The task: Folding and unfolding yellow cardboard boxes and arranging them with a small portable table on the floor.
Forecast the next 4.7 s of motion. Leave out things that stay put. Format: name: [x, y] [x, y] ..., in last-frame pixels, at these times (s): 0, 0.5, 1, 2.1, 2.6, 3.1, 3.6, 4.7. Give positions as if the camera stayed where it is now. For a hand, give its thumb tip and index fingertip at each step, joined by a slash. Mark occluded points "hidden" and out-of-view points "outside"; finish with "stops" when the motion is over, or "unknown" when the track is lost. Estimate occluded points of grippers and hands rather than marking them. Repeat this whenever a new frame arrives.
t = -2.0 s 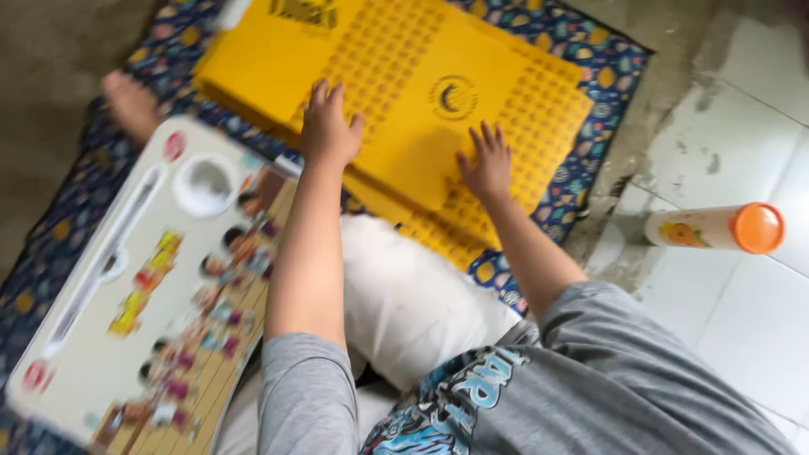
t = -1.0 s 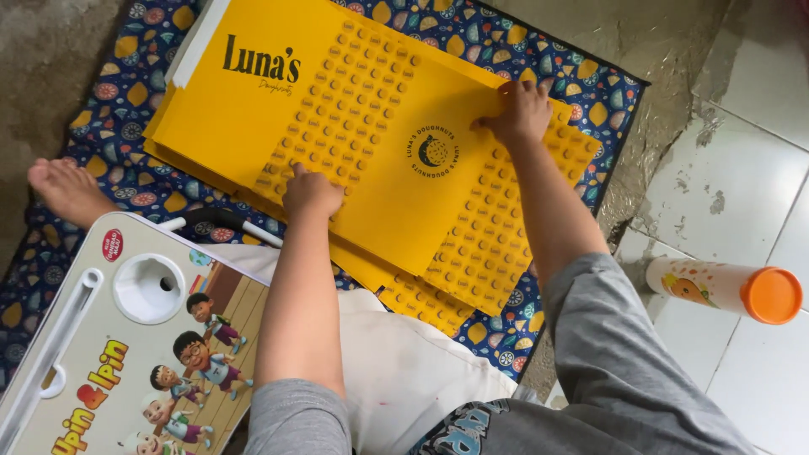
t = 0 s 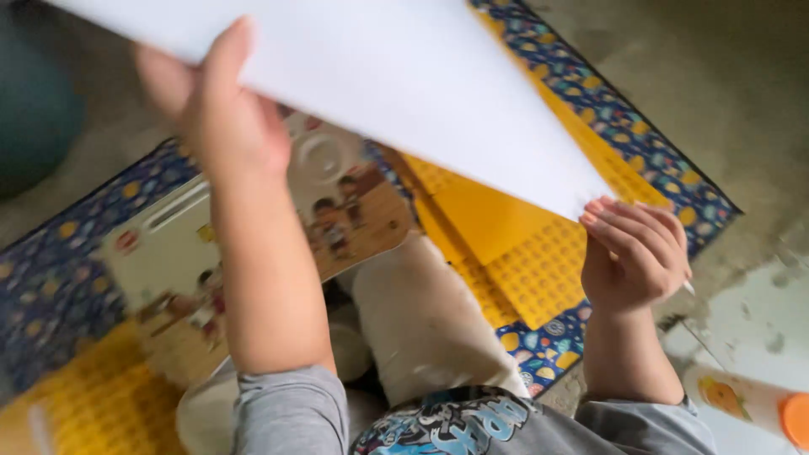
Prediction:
yellow Luna's cardboard box sheet with white inside: [379, 76] [238, 235] [246, 241] [202, 263] [194, 257] [196, 264] [193, 264] [196, 272]
left hand: [243, 37]/[176, 9] [167, 374]/[150, 378] [285, 330]/[263, 314] [289, 267]/[257, 241] [260, 275]/[220, 256] [261, 282]/[219, 263] [262, 273]/[219, 254] [201, 367]/[205, 370]
right hand: [587, 214]/[585, 224] [361, 259]/[361, 261] [361, 260]/[362, 261] [295, 277]/[281, 220] [249, 280]/[246, 234] [308, 238]/[312, 182] [315, 222]/[331, 167] [374, 179]/[377, 165]

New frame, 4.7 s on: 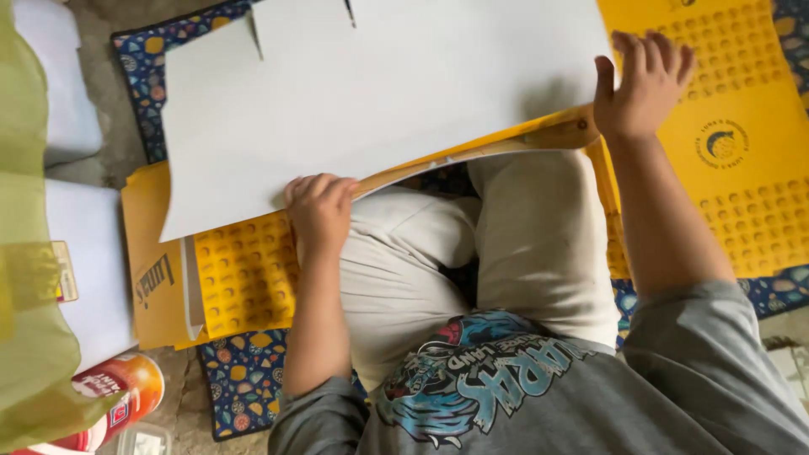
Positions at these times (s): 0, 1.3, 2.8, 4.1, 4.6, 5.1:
yellow Luna's cardboard box sheet with white inside: [386, 86] [506, 39] [514, 55] [436, 70] [436, 71] [428, 73]
left hand: [351, 183]/[355, 187] [528, 143]/[510, 82] [348, 133]/[313, 110] [449, 195]/[421, 147] [456, 193]/[434, 149] [438, 195]/[421, 151]
right hand: [604, 54]/[617, 38] [506, 125]/[505, 63] [564, 114]/[582, 55] [453, 137]/[481, 96] [542, 124]/[599, 85] [478, 148]/[534, 93]

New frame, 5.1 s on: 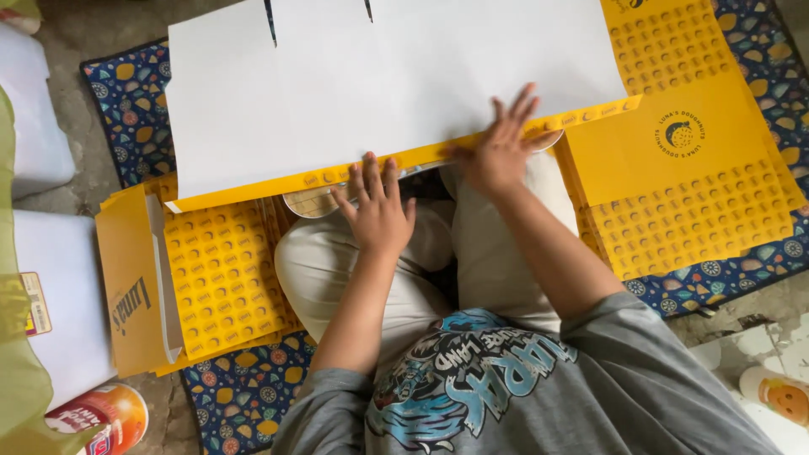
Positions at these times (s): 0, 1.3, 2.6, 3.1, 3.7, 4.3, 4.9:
yellow Luna's cardboard box sheet with white inside: [392, 86] [310, 110] [350, 75] [459, 97] [448, 73] [444, 78] [434, 57]
left hand: [412, 202]/[392, 161] [422, 194]/[403, 155] [452, 175]/[451, 179] [385, 204]/[383, 199] [366, 188]/[360, 185] [353, 192]/[366, 154] [368, 203]/[361, 152]
right hand: [447, 155]/[494, 99] [531, 117]/[616, 79] [585, 151]/[598, 120] [628, 95]/[624, 74] [553, 135]/[549, 133] [552, 125]/[531, 121] [396, 137]/[373, 121]

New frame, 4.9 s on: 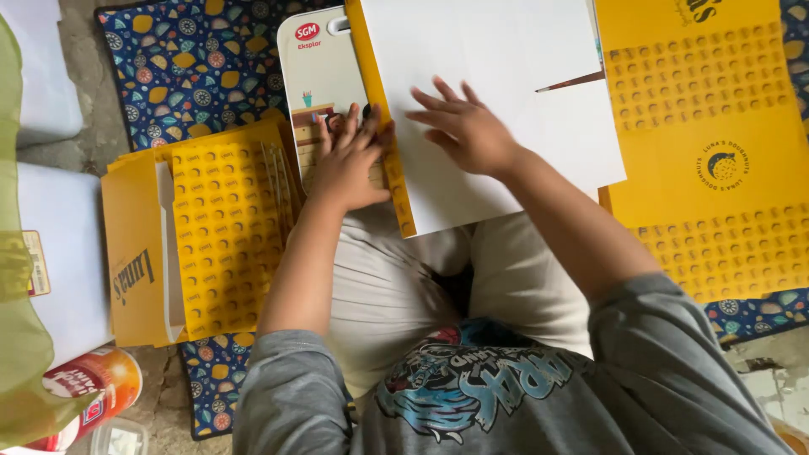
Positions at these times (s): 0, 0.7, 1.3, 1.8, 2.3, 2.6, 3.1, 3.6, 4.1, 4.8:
yellow Luna's cardboard box sheet with white inside: [483, 51] [481, 51] [478, 44] [478, 56] [469, 25] [469, 31] [472, 40] [472, 43] [466, 34] [455, 14]
left hand: [389, 198]/[388, 143] [399, 177]/[384, 113] [398, 171]/[381, 92] [396, 207]/[380, 99] [384, 107]/[371, 64] [383, 110]/[385, 98] [401, 170]/[382, 107] [393, 166]/[380, 93] [385, 136]/[379, 94] [389, 146]/[370, 148]
right hand: [430, 133]/[408, 113] [388, 153]/[381, 94] [379, 138]/[379, 80] [395, 189]/[406, 104] [388, 150]/[403, 68] [386, 170]/[400, 80] [394, 187]/[406, 92] [404, 201]/[385, 148] [394, 187]/[396, 183] [330, 68]/[331, 67]

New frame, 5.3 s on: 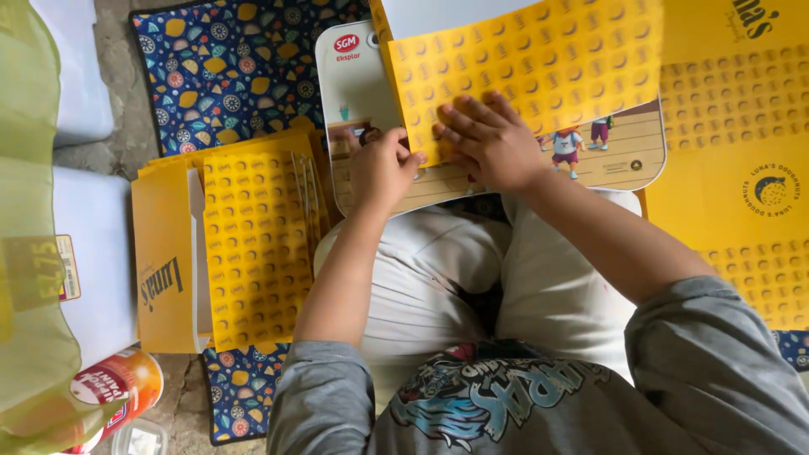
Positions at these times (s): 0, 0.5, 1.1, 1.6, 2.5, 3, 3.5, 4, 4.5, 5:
yellow Luna's cardboard box sheet with white inside: [518, 32] [512, 37] [514, 41] [513, 40] [514, 53] [518, 31] [510, 83] [560, 147] [544, 149] [539, 154]
left hand: [422, 159]/[409, 137] [416, 158]/[403, 118] [416, 160]/[418, 105] [430, 98]/[401, 63] [416, 98]/[402, 75] [418, 88]/[401, 85] [379, 120]/[367, 93] [386, 150]/[380, 131] [393, 182]/[354, 158] [383, 206]/[353, 173]
right hand: [449, 153]/[436, 128] [444, 175]/[426, 144] [447, 172]/[426, 147] [445, 178]/[431, 147] [581, 154]/[580, 128] [574, 159]/[576, 131] [649, 224]/[652, 200] [455, 213]/[471, 152] [383, 173]/[381, 118] [356, 202]/[360, 135]

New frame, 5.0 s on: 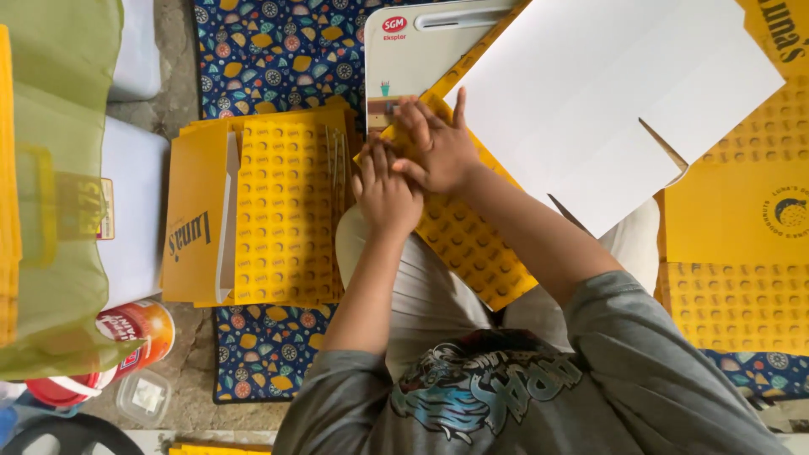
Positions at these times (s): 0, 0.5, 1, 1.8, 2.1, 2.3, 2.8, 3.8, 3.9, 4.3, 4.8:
yellow Luna's cardboard box sheet with white inside: [569, 139] [598, 169] [631, 179] [620, 173] [578, 192] [540, 180] [527, 190] [506, 193] [508, 193] [507, 193] [500, 204]
left hand: [411, 179]/[387, 143] [415, 142]/[407, 94] [426, 133]/[387, 94] [471, 107]/[439, 69] [420, 123]/[398, 87] [443, 122]/[438, 78] [456, 115]/[437, 76] [568, 131]/[555, 78] [567, 133]/[556, 81] [549, 134]/[550, 88] [544, 152]/[538, 98]
right hand: [389, 167]/[399, 106] [412, 139]/[437, 78] [475, 107]/[495, 64] [516, 103]/[534, 49] [478, 127]/[507, 69] [434, 126]/[459, 71] [531, 128]/[563, 71] [618, 123]/[667, 74] [621, 121]/[669, 74] [537, 133]/[586, 72] [547, 144]/[581, 89]

